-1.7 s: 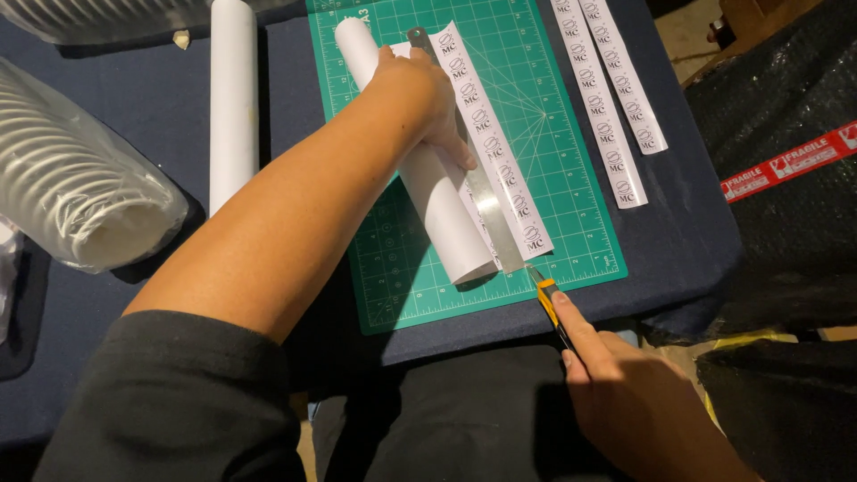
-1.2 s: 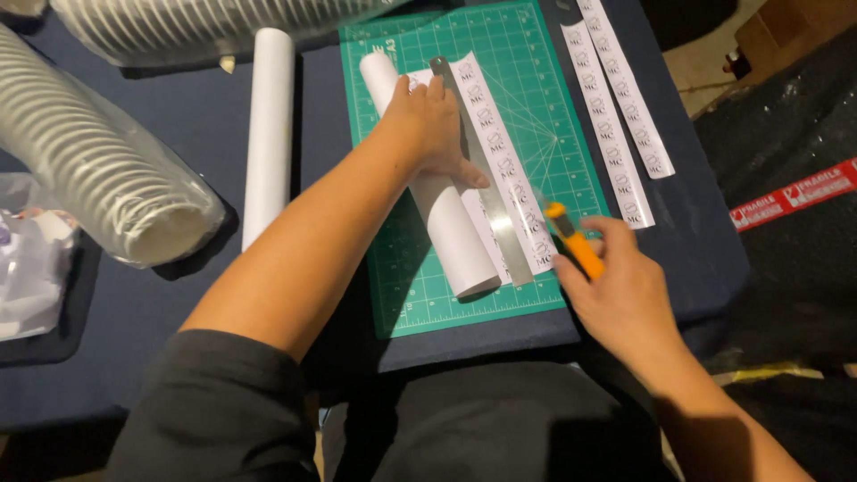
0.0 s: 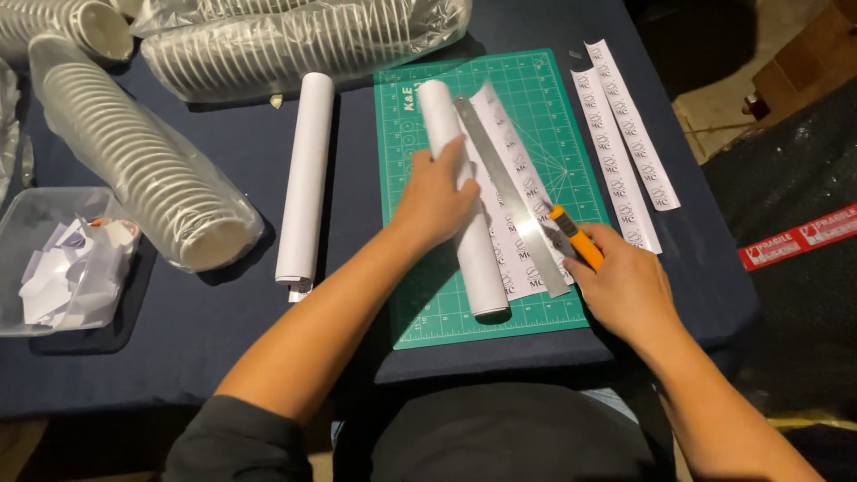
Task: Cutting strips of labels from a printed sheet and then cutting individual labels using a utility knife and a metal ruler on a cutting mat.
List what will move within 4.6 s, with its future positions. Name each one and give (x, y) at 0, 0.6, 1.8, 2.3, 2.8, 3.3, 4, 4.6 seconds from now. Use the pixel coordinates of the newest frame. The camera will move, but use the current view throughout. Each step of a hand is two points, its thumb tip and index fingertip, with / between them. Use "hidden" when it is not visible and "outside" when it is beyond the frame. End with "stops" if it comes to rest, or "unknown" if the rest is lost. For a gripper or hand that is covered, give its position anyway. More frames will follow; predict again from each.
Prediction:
yellow and black utility knife: (574, 236) (569, 244) (539, 291) (538, 294) (538, 303) stops
rolled printed label sheet: (467, 201) (443, 222) (444, 222) (449, 216) stops
left hand: (471, 185)/(462, 141) (448, 190)/(445, 189) (503, 177)/(479, 129) (503, 179)/(480, 121) stops
right hand: (570, 266)/(577, 234) (573, 271)/(576, 238) (549, 299)/(555, 278) (553, 308)/(557, 275) (557, 314)/(566, 298) (553, 310)/(567, 303) stops

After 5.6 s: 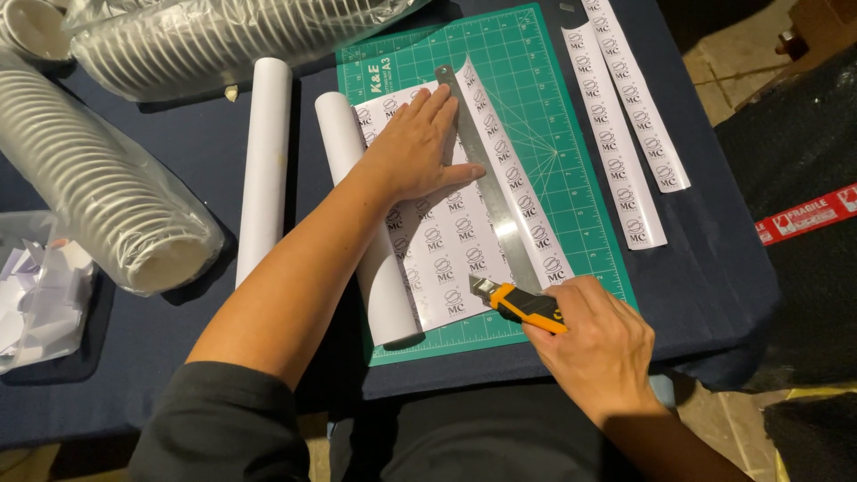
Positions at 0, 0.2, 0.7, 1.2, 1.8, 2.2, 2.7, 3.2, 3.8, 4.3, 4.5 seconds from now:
yellow and black utility knife: (521, 305) (521, 306) (520, 305) (520, 306) (522, 305) (555, 225) (470, 91) (464, 87) (459, 89) (462, 100) (466, 115)
left hand: (484, 171)/(455, 99) (484, 171)/(455, 97) (483, 172)/(454, 98) (484, 171)/(455, 99) (488, 187)/(455, 97) (492, 198)/(455, 93) stops
right hand: (537, 312)/(552, 305) (537, 309)/(552, 306) (539, 311)/(551, 307) (539, 314)/(551, 308) (543, 311)/(553, 307) (545, 258)/(553, 217) (480, 114)/(478, 72) (479, 103)/(471, 73) (478, 106)/(475, 104) (482, 121)/(482, 118) (485, 134)/(486, 133)

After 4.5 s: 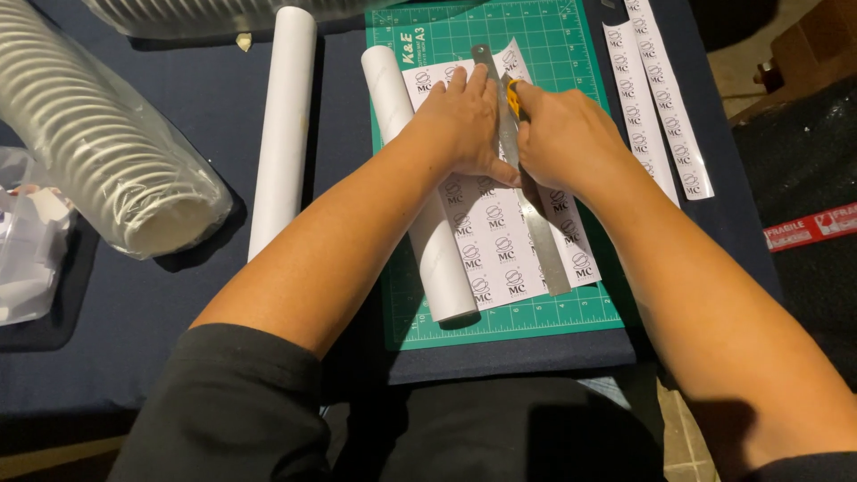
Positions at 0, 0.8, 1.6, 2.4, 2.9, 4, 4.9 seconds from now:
yellow and black utility knife: (514, 102) (541, 176) (572, 269) (594, 334) (634, 276) (570, 196) (548, 186)
right hand: (533, 124)/(530, 124) (552, 208)/(548, 158) (583, 314)/(582, 255) (609, 388)/(612, 323) (617, 304)/(646, 276) (580, 232)/(577, 174) (564, 217)/(555, 166)

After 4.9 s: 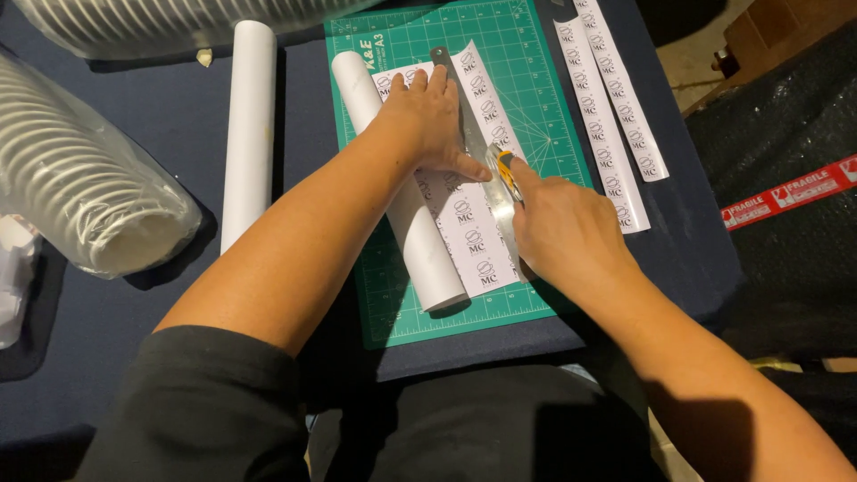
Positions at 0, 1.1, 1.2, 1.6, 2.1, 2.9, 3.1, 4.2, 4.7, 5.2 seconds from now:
yellow and black utility knife: (509, 178) (615, 267) (591, 237) (576, 231) (674, 191) (514, 245) (551, 235) (520, 291) stops
metal ruler: (483, 163) (483, 163) (483, 163) (483, 163) (483, 163) (464, 161) (494, 151) (491, 172) stops
rolled printed label sheet: (424, 181) (424, 181) (424, 181) (424, 181) (424, 181) (401, 192) (435, 184) stops
strip of printed labels: (506, 145) (506, 145) (506, 145) (498, 148) (609, 127) stops
left hand: (493, 183)/(452, 76) (492, 184)/(450, 79) (492, 183)/(450, 80) (491, 185)/(458, 77) (488, 182)/(449, 77) (375, 155)/(358, 117) (404, 146)/(391, 104) (488, 144)/(455, 89) (487, 142)/(461, 77) (485, 143)/(458, 82)
right hand: (526, 206)/(514, 159) (598, 298)/(625, 292) (576, 261)/(600, 264) (565, 253)/(587, 262) (650, 207)/(673, 225) (514, 265)/(522, 235) (554, 255)/(559, 233) (535, 304)/(541, 266) stops

